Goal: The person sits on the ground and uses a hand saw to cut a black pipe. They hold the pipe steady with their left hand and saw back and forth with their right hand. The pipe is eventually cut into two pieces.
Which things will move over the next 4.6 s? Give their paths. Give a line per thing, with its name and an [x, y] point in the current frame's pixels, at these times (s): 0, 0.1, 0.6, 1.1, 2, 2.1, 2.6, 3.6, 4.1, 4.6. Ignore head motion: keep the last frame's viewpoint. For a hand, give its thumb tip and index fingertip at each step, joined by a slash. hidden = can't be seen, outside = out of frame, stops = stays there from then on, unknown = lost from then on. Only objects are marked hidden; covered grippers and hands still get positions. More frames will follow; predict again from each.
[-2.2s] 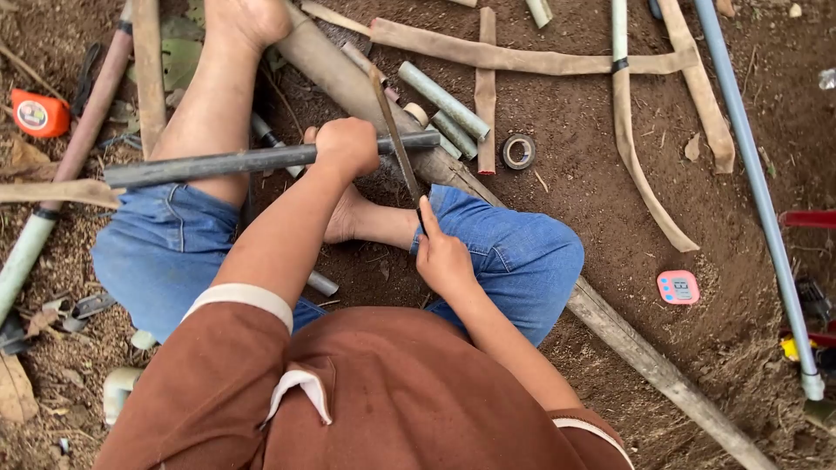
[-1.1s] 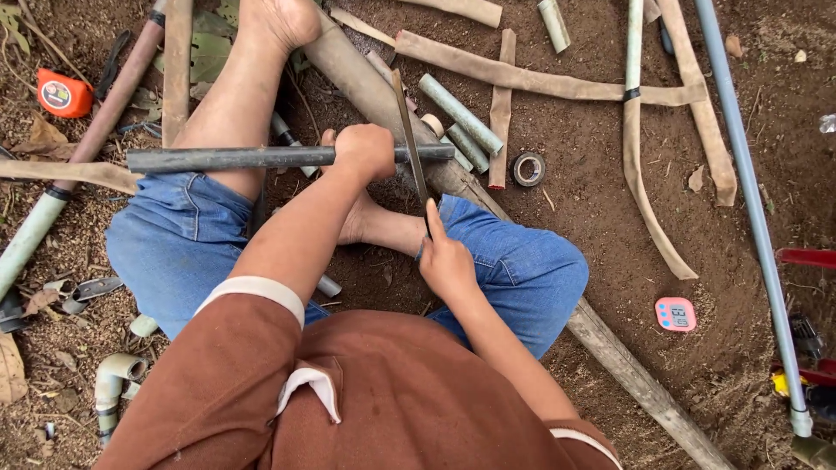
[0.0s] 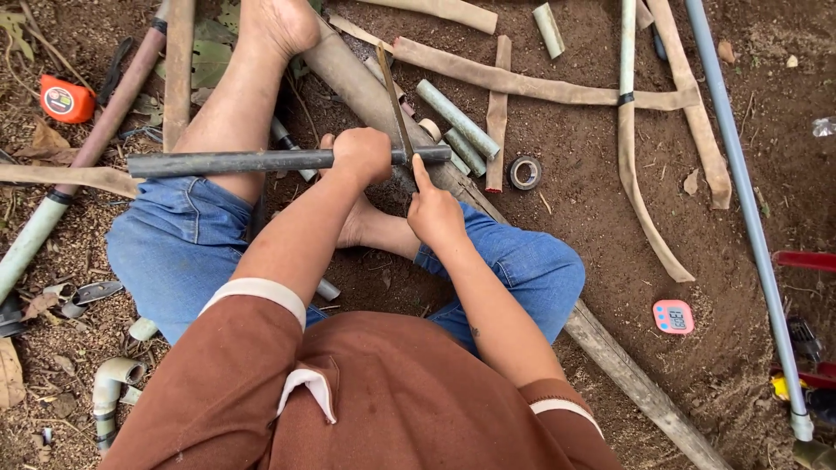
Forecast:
black pipe: [290, 161] [290, 159] [287, 157] [291, 155] [300, 143] [305, 143] [328, 136] [300, 114] [330, 136] [307, 131]
narrow hand saw with black handle: [400, 120] [405, 131] [402, 127] [413, 152] [425, 149] [432, 154] [484, 130] [433, 136] [442, 164] [450, 162]
left hand: [376, 157]/[372, 161] [376, 158]/[373, 160] [375, 159]/[370, 159] [380, 154]/[374, 157] [386, 158]/[381, 130] [343, 157]/[336, 128] [338, 142]/[335, 132] [305, 117]/[299, 108] [350, 159]/[329, 132] [310, 155]/[287, 125]
right hand: [423, 196]/[421, 157] [423, 212]/[426, 171] [422, 198]/[421, 160] [433, 237]/[436, 197] [436, 235]/[444, 193] [437, 234]/[449, 193] [469, 220]/[461, 214] [439, 217]/[444, 196] [449, 242]/[456, 207] [457, 236]/[463, 200]

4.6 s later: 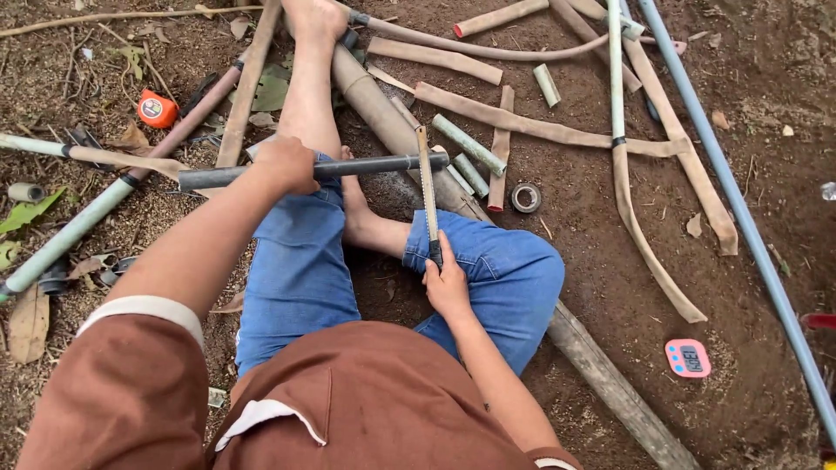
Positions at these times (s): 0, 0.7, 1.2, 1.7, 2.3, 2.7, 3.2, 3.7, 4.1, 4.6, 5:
black pipe: [315, 170] [312, 170] [306, 168] [303, 171] [294, 166] [301, 170] [332, 163] [334, 166] [316, 164] [297, 179] [300, 175]
narrow hand saw with black handle: [428, 198] [416, 182] [413, 183] [403, 182] [394, 145] [392, 141] [407, 151] [412, 159] [405, 164] [395, 156] [402, 190]
left hand: [314, 187]/[300, 165] [387, 180]/[380, 169] [374, 177]/[372, 169] [376, 170]/[375, 173] [370, 167]/[367, 171] [374, 169]/[369, 170] [383, 171]/[382, 173] [386, 175]/[383, 176] [377, 161]/[375, 165] [372, 180]/[369, 186] [372, 178]/[371, 181]
right hand: [432, 263]/[440, 233] [428, 243]/[431, 210] [428, 251]/[431, 219] [417, 255]/[419, 218] [406, 213]/[415, 182] [408, 207]/[411, 196] [416, 213]/[420, 207] [419, 226]/[426, 220] [414, 223]/[418, 217] [406, 224]/[413, 216] [406, 258]/[410, 250]

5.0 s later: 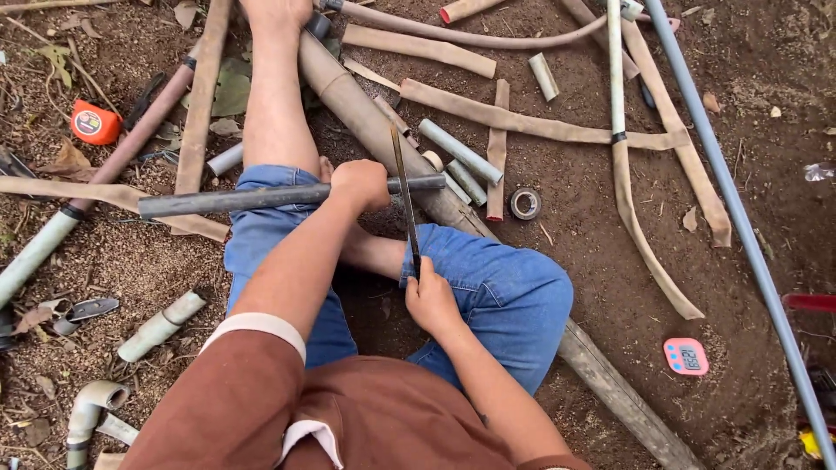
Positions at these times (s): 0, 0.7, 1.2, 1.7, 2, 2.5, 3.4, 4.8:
black pipe: [293, 195] [300, 190] [305, 186] [304, 186] [306, 187] [307, 182] [328, 171] [321, 182]
narrow hand saw with black handle: [406, 202] [407, 205] [407, 200] [408, 200] [416, 201] [415, 192] [427, 189] [421, 195]
left hand: [373, 193]/[371, 194] [374, 191]/[373, 192] [375, 186]/[371, 189] [377, 188]/[372, 190] [378, 187]/[373, 188] [382, 188]/[381, 178] [366, 184]/[362, 181] [381, 190]/[378, 187]
right hand: [415, 276]/[418, 266] [406, 276]/[414, 257] [403, 275]/[421, 250] [411, 273]/[422, 238] [433, 276]/[441, 236] [433, 269]/[435, 231] [443, 265]/[448, 226] [436, 267]/[441, 228]

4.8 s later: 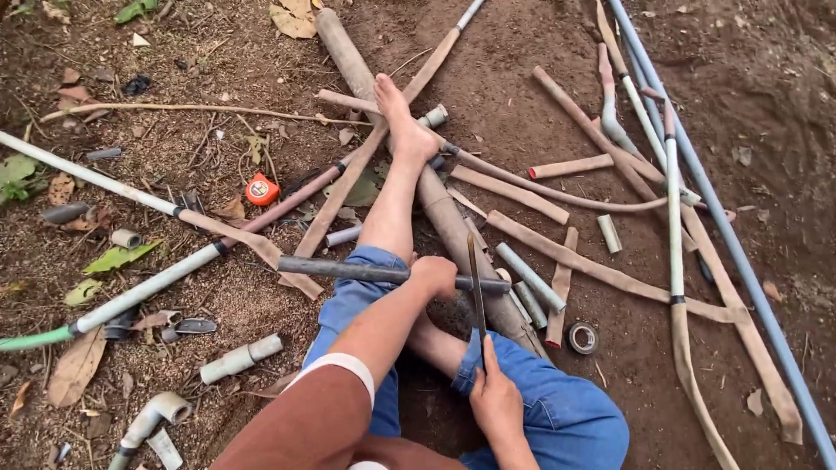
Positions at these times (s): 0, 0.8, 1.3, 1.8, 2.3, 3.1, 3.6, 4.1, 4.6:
black pipe: [395, 275] [383, 282] [366, 285] [370, 287] [369, 289] [383, 277] [377, 274] [384, 281] [378, 277]
narrow hand saw with black handle: [478, 304] [478, 310] [471, 308] [466, 298] [463, 278] [458, 297] [457, 300] [471, 302] [468, 296]
left hand: [443, 293]/[440, 290] [442, 294]/[434, 291] [432, 296]/[427, 294] [431, 296]/[426, 297] [428, 300]/[425, 302] [422, 291]/[421, 291] [425, 289]/[420, 285] [435, 297]/[429, 296] [435, 298]/[428, 287]
right hand: [480, 375]/[491, 338] [483, 386]/[495, 348] [485, 389]/[489, 351] [473, 376]/[476, 338] [469, 353]/[471, 313] [459, 377]/[473, 334] [461, 375]/[472, 329] [478, 378]/[486, 335] [474, 374]/[485, 333]

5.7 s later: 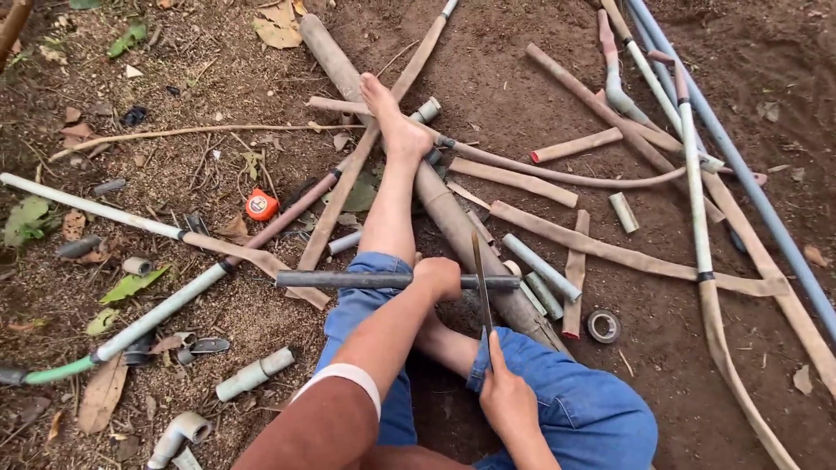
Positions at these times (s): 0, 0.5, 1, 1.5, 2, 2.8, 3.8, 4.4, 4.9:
black pipe: [398, 281] [389, 275] [370, 286] [372, 288] [371, 291] [377, 290] [398, 273] [380, 287] [378, 293]
narrow hand saw with black handle: [485, 299] [478, 290] [472, 290] [488, 308] [470, 269] [470, 268] [474, 273] [473, 290] [472, 302]
left hand: [449, 288]/[444, 288] [445, 290]/[437, 286] [436, 290]/[431, 292] [435, 286]/[435, 290] [436, 279]/[435, 283] [441, 281]/[439, 285] [443, 267]/[439, 274] [438, 280]/[437, 288] [436, 286]/[437, 293]
right hand: [490, 377]/[497, 334] [482, 370]/[491, 327] [482, 367]/[486, 328] [492, 386]/[500, 359] [481, 341]/[484, 326] [476, 336]/[484, 328] [481, 332]/[471, 337] [488, 338]/[474, 354] [483, 352]/[470, 369]

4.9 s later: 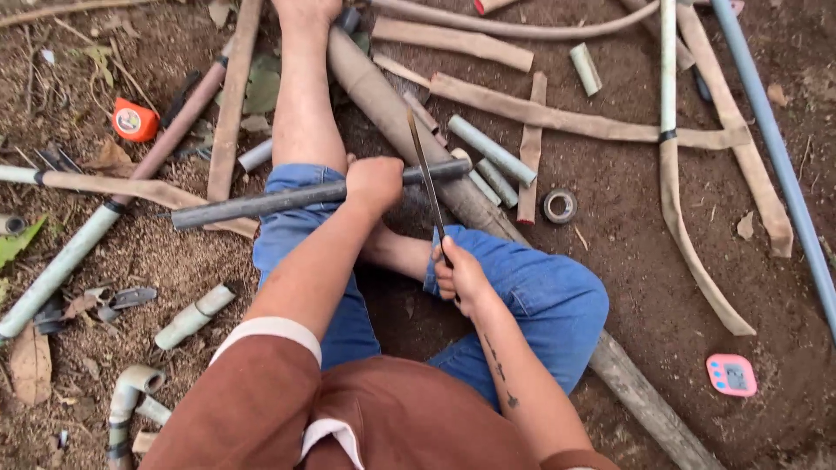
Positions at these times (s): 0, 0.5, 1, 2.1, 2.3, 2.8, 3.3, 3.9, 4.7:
narrow hand saw with black handle: [430, 187] [429, 187] [429, 178] [436, 200] [431, 192] [416, 153] [428, 172] [413, 161] [415, 152]
right hand: [448, 238]/[435, 257] [447, 233]/[438, 251] [449, 227]/[437, 247] [455, 252]/[441, 272] [451, 245]/[439, 265] [441, 198]/[429, 220] [444, 220]/[428, 240] [433, 213]/[419, 235] [432, 193]/[419, 217]

